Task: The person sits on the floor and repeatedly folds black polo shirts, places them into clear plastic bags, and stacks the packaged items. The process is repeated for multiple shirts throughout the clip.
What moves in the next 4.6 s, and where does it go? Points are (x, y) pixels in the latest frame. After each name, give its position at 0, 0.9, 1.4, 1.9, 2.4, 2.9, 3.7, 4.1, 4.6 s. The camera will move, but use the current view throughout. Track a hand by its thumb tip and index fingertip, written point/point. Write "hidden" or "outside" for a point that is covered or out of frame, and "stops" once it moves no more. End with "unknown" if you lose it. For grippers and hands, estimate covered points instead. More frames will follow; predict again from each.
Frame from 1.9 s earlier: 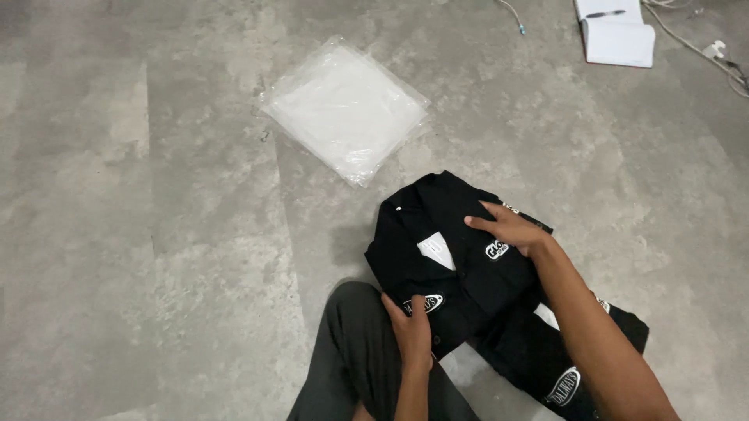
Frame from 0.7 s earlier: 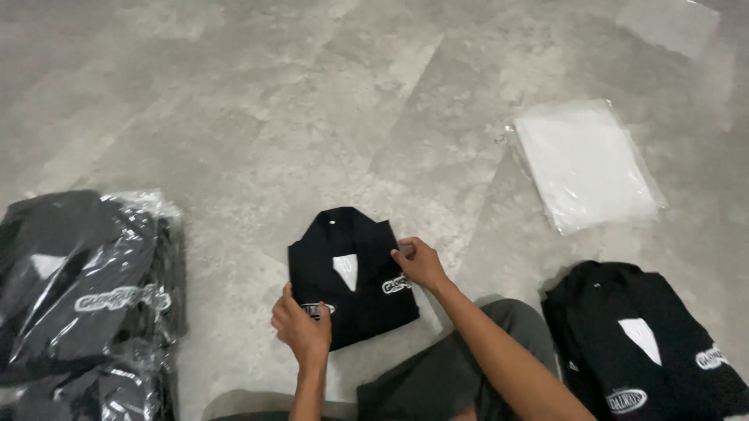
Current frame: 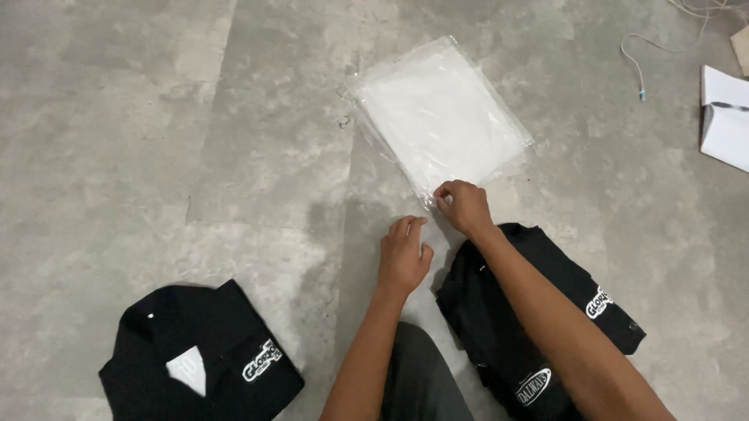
folded black polo shirt: (201, 357) (201, 357) (201, 357) (201, 357) (201, 357) (201, 357) (201, 357) (211, 365) (234, 338)
clear plastic bag: (441, 119) (437, 119) (440, 129) (423, 193) (277, 282) (194, 391) outside outside outside
left hand: (423, 243)/(426, 220) (429, 213)/(428, 194) (418, 135)/(419, 107) (335, 156)/(373, 161) (202, 273)/(208, 260) (85, 382)/(89, 361) (206, 410)/(173, 389) outside/(145, 410) outside/(132, 408)
right hand: (438, 200)/(437, 196) (459, 160)/(459, 161) (463, 164)/(462, 177) (400, 258)/(401, 257) (254, 383)/(249, 352) (223, 282)/(245, 251) (238, 374)/(237, 369) (211, 339)/(252, 303) (241, 328)/(244, 306)

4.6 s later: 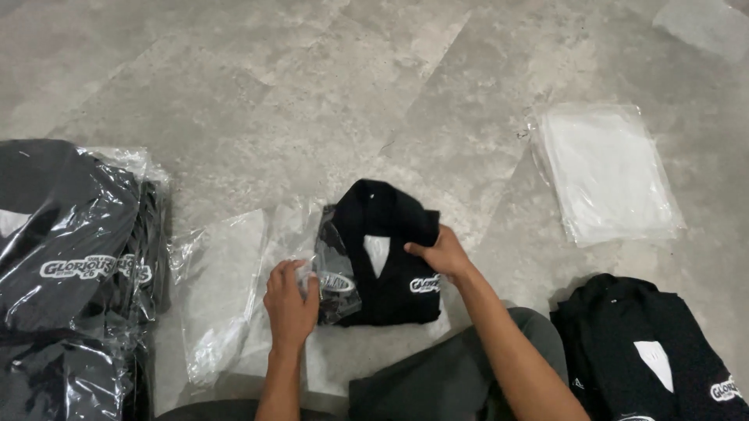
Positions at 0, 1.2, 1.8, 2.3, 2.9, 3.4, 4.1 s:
folded black polo shirt: (379, 257) (428, 230) (408, 237) (408, 237) (414, 220) (414, 252) (380, 271)
clear plastic bag: (260, 290) (263, 282) (266, 266) (264, 280) (268, 259) (271, 242) (249, 240)
left hand: (312, 278)/(305, 265) (348, 274)/(346, 254) (379, 291)/(391, 261) (344, 272)/(339, 249) (344, 284)/(338, 260) (326, 282)/(328, 276) (298, 260)/(292, 243)
right hand: (407, 246)/(410, 233) (452, 233)/(463, 206) (430, 243)/(423, 210) (408, 283)/(418, 219) (434, 262)/(432, 206) (414, 273)/(420, 246) (401, 318)/(396, 267)

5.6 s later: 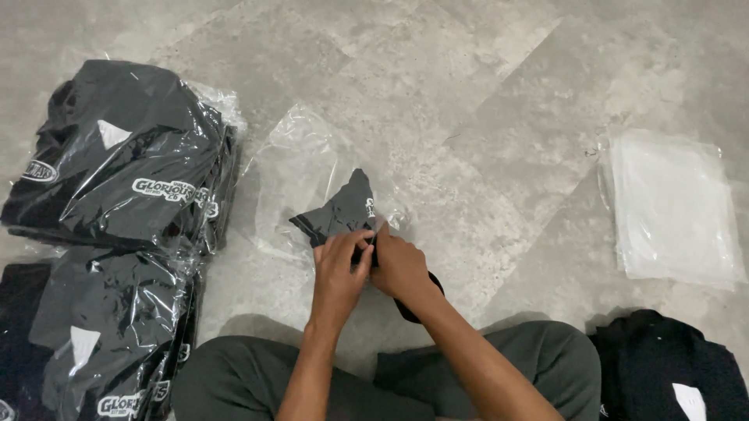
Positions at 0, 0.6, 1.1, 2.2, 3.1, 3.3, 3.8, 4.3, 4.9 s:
folded black polo shirt: (360, 232) (386, 231) (404, 232) (383, 186) (375, 178) (384, 179) (369, 168) (367, 167) (374, 174)
clear plastic bag: (318, 193) (345, 188) (379, 190) (380, 182) (377, 184) (384, 185) (375, 179) (374, 179) (383, 194)
left hand: (372, 246)/(373, 234) (384, 263)/(351, 260) (383, 266)/(383, 268) (394, 273)/(391, 271) (392, 266)/(384, 255) (392, 266)/(391, 269) (384, 268)/(375, 261) (380, 267)/(372, 257) (352, 276)/(350, 274)
right hand: (374, 270)/(381, 228) (387, 253)/(409, 215) (401, 233)/(424, 211) (379, 205)/(402, 184) (375, 180)/(413, 134) (387, 205)/(403, 174) (349, 232)/(366, 169) (401, 216)/(402, 193) (465, 237)/(463, 236)

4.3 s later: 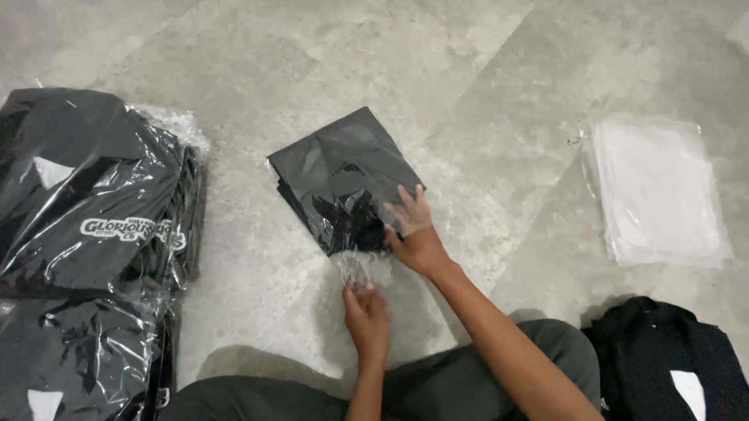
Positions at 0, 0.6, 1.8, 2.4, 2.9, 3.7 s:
folded black polo shirt: (345, 182) (354, 190) (363, 208) (361, 202) (361, 193) (360, 194)
clear plastic bag: (353, 196) (365, 210) (372, 228) (363, 216) (362, 209) (361, 208)
left hand: (369, 288)/(360, 277) (340, 298)/(338, 296) (306, 325)/(301, 321) (386, 276)/(378, 257) (377, 255)/(375, 264) (361, 275)/(372, 270)
right hand: (386, 230)/(385, 205) (455, 244)/(454, 243) (478, 271)/(481, 256) (412, 265)/(406, 251) (407, 256)/(414, 261) (409, 263)/(408, 261)

